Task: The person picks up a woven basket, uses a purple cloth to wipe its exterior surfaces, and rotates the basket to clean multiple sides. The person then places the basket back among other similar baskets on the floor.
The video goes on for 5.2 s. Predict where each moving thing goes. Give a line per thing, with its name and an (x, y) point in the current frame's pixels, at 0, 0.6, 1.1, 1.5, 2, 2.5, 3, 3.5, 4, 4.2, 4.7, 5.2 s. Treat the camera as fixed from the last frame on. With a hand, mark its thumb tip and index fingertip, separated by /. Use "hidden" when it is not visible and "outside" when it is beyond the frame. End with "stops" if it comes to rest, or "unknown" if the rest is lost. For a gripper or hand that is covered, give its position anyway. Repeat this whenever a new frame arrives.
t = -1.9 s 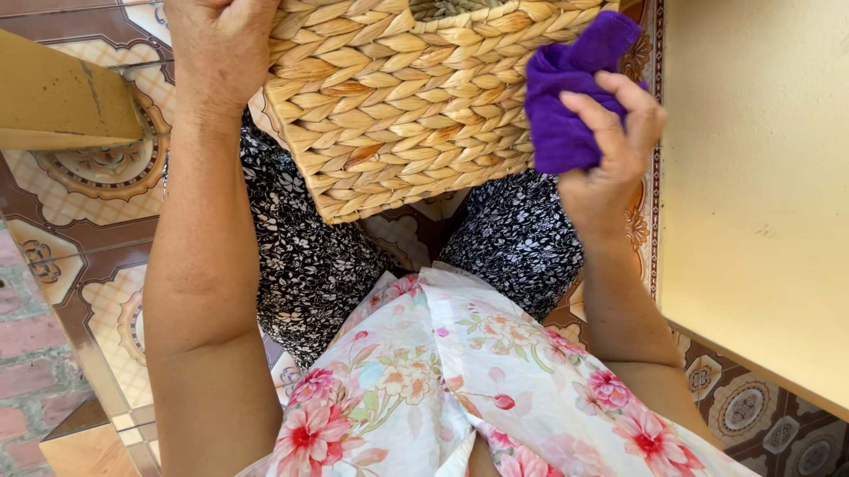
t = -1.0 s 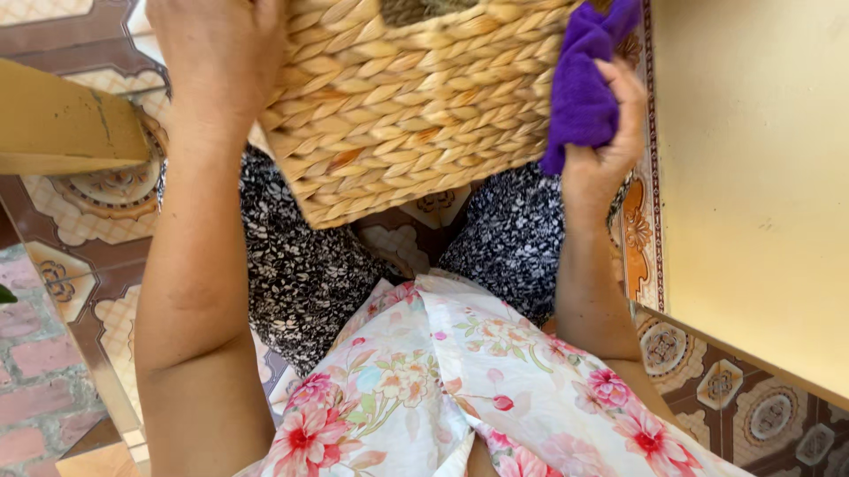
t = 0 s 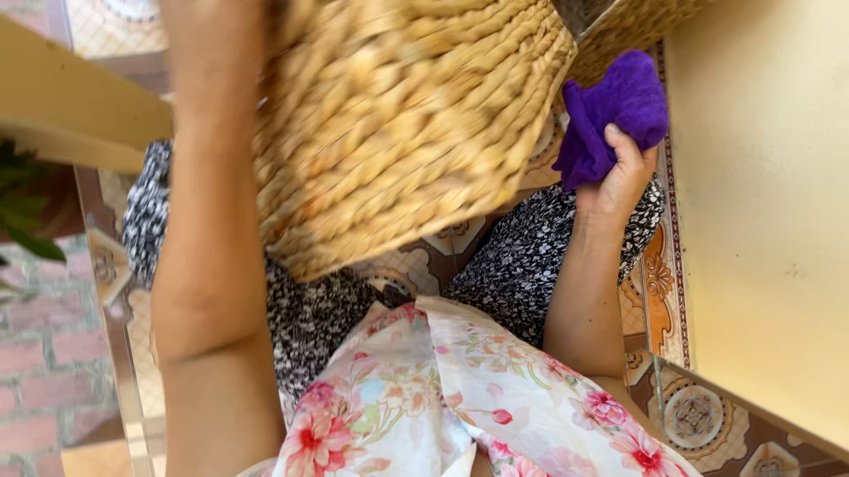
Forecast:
large woven basket: (424, 107) (425, 80) (442, 98) (428, 109) (329, 108) (210, 132) (98, 157) (74, 166) (376, 40) outside outside (470, 24)
purple cloth: (610, 117) (656, 124) (664, 157) (679, 130) (685, 63) (597, 53) (531, 93) (455, 202) (603, 89) (747, 39) (781, 29) (781, 58)
smaller woven basket: (634, 21) (634, 21) (634, 21) (634, 21) (626, 23) (618, 25) outside (469, 59) hidden hidden hidden hidden
right hand: (611, 132)/(634, 103) (667, 132)/(669, 103) (671, 168)/(684, 139) (684, 143)/(689, 110) (695, 60)/(723, 23) (597, 66)/(633, 6) (533, 122)/(554, 46) (460, 197)/(437, 160) (601, 67)/(612, 39) (760, 25)/outside (778, 52)/outside (760, 65)/(831, 33)

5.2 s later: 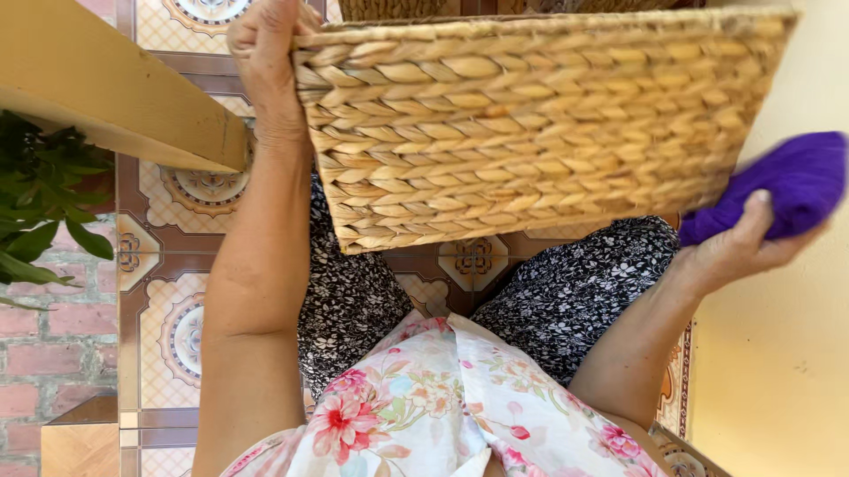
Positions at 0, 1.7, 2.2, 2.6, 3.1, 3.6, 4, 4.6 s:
large woven basket: (531, 126) (495, 145) (510, 136) (522, 129) (539, 119) (546, 115) (553, 118) (554, 116)
purple cloth: (776, 188) (676, 119) (356, 179) (644, 165) (687, 169) (690, 171) (692, 170) (470, 166)
left hand: (288, 2)/(311, 47) (312, 15)/(329, 38) unknown
right hand: (759, 191)/(817, 177) (644, 135)/(657, 100) (366, 233)/(328, 207) (601, 190)/(605, 172) (654, 189)/(675, 164) (656, 191)/(673, 169) (654, 190)/(674, 167) (455, 212)/(427, 173)

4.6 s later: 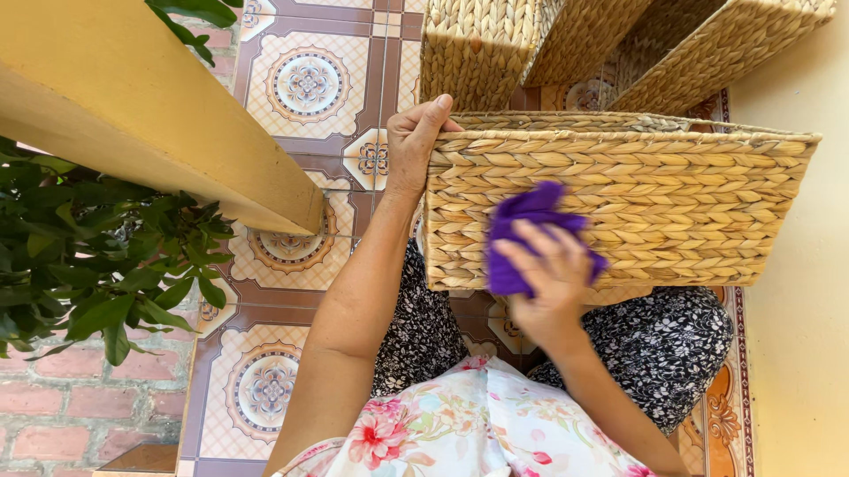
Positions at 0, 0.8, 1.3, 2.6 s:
large woven basket: (610, 201) (603, 206) (589, 202) (566, 195)
purple cloth: (537, 238) (738, 239) (459, 241) (686, 209)
left hand: (443, 101)/(456, 131) (437, 106)/(448, 134) (412, 100)/(424, 128) (389, 93)/(392, 127)
right hand: (522, 277)/(503, 244) (716, 252)/(728, 232) (459, 281)/(431, 259) (657, 235)/(664, 217)

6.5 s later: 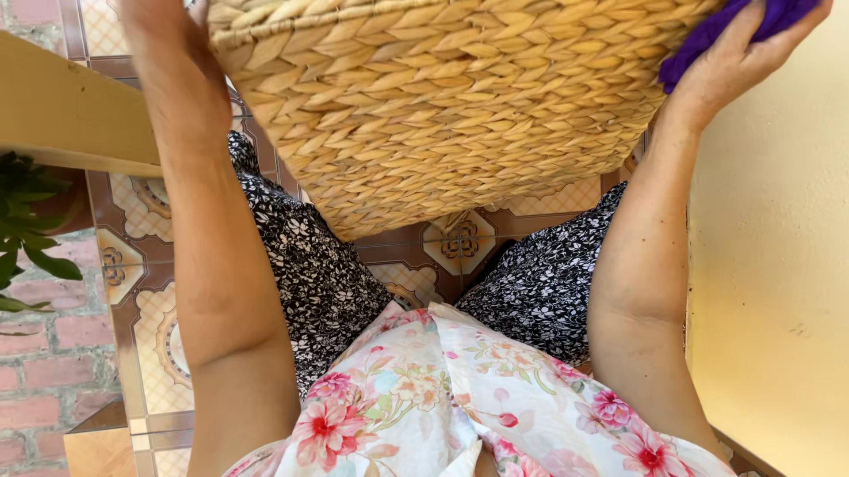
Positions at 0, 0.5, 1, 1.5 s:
large woven basket: (458, 106) (474, 86) (455, 82) (438, 95)
purple cloth: (730, 37) (345, 55) (678, 7) (428, 14)
right hand: outside (358, 111)/(331, 66) (678, 4)/outside (421, 38)/(409, 7)

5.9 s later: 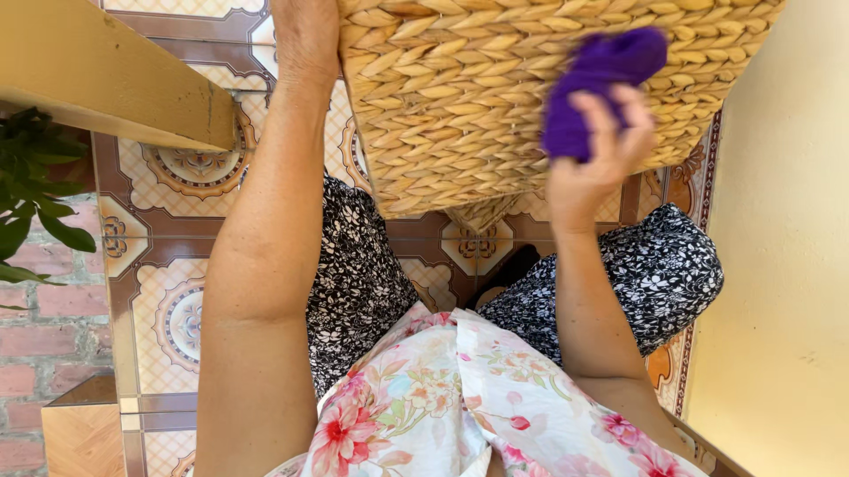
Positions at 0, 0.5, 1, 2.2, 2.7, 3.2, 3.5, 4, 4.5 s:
large woven basket: hidden hidden (551, 83) (455, 69) (446, 76) (437, 80) (454, 83) (500, 80) (533, 61)
purple cloth: (597, 90) (386, 38) (471, 3) hidden (527, 25) (628, 52) (506, 62) (562, 23) outside
right hand: (566, 112)/(579, 91) (375, 93)/(353, 53) (458, 36)/outside unknown

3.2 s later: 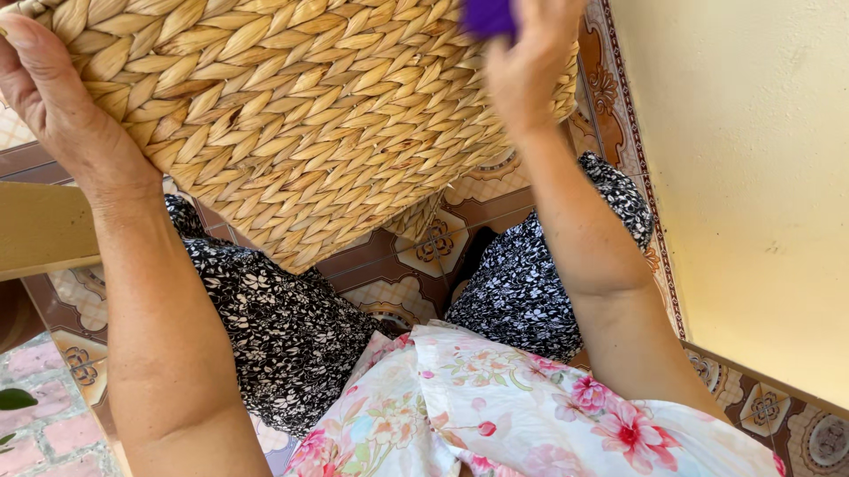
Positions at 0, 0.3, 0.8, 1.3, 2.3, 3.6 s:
large woven basket: (318, 113) (338, 108) (380, 90) (391, 66) (398, 52) (401, 41)
purple cloth: (491, 19) (376, 72) (405, 21) outside outside outside
left hand: (29, 56)/(35, 8) (39, 46)/outside (72, 29)/outside (120, 14)/outside (154, 18)/outside (92, 19)/outside
right hand: (484, 54)/(476, 5) (404, 115)/(375, 103) (400, 42)/outside (380, 49)/(353, 4) (461, 57)/(448, 25) (588, 19)/outside

